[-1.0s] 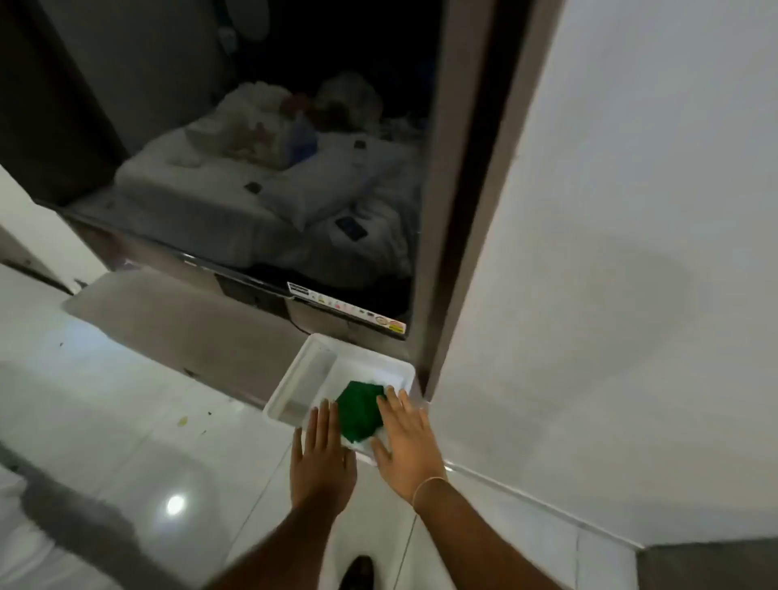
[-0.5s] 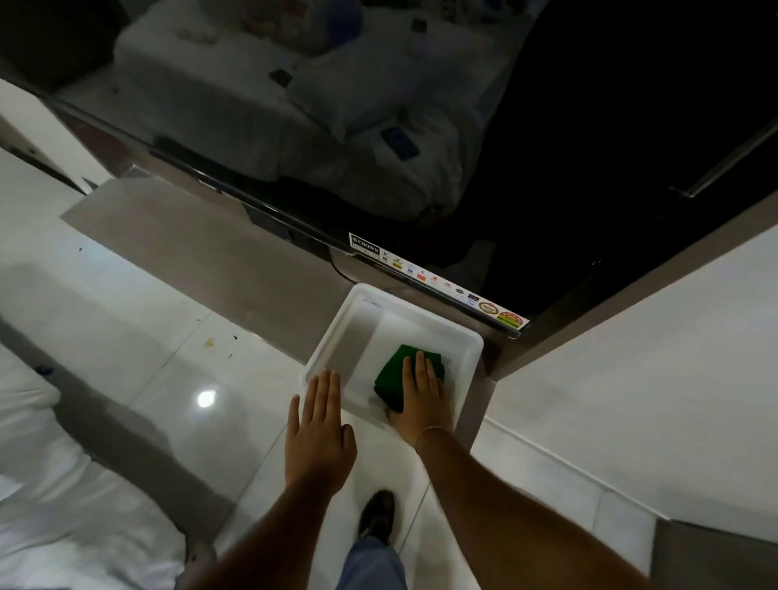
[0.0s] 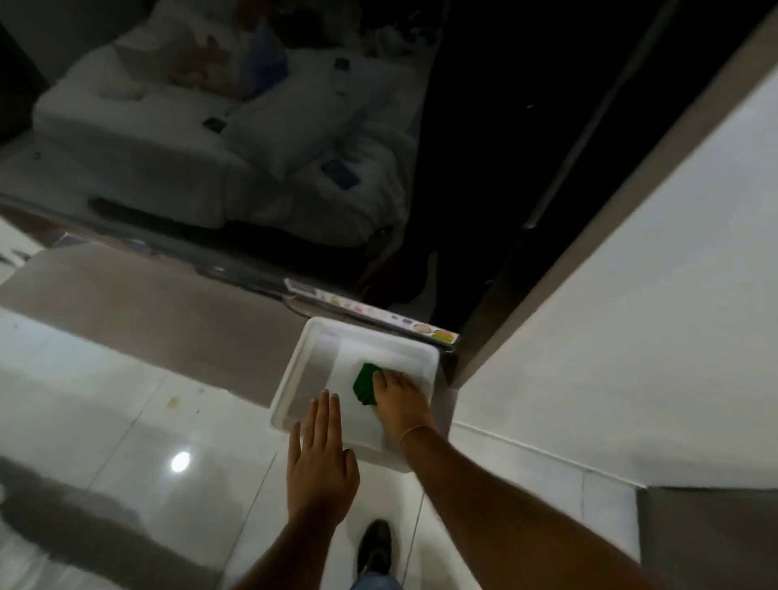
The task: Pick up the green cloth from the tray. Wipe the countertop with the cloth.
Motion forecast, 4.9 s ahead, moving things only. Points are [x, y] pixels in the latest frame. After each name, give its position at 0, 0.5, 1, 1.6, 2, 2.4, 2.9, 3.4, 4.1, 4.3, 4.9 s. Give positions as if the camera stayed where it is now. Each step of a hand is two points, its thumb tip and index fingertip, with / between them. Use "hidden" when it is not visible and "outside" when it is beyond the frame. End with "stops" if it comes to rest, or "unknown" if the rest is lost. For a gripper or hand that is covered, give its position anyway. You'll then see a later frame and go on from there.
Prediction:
green cloth: [373, 384] [680, 476] outside outside outside outside outside outside outside outside outside
left hand: [345, 448]/[331, 402] [627, 502]/[633, 443] outside outside outside outside outside outside outside outside outside
right hand: [379, 403]/[381, 369] [675, 498]/[692, 459] outside outside outside outside outside outside outside outside outside

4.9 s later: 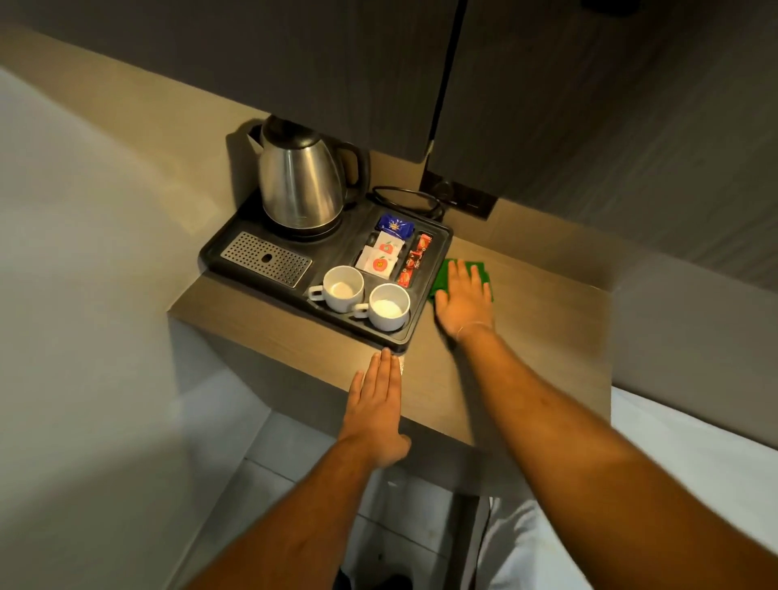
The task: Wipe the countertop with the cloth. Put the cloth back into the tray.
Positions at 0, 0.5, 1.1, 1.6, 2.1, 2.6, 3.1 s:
green cloth: [461, 281] [573, 376] [590, 336] [414, 394] [360, 406] outside outside
left hand: [405, 437]/[391, 356] [402, 439]/[391, 357] [392, 437]/[390, 355] [368, 418]/[372, 356] [305, 436]/[285, 367] outside unknown
right hand: [442, 288]/[457, 260] [556, 397]/[579, 361] [575, 346]/[599, 320] [383, 437]/[402, 366] [360, 432]/[353, 374] outside outside

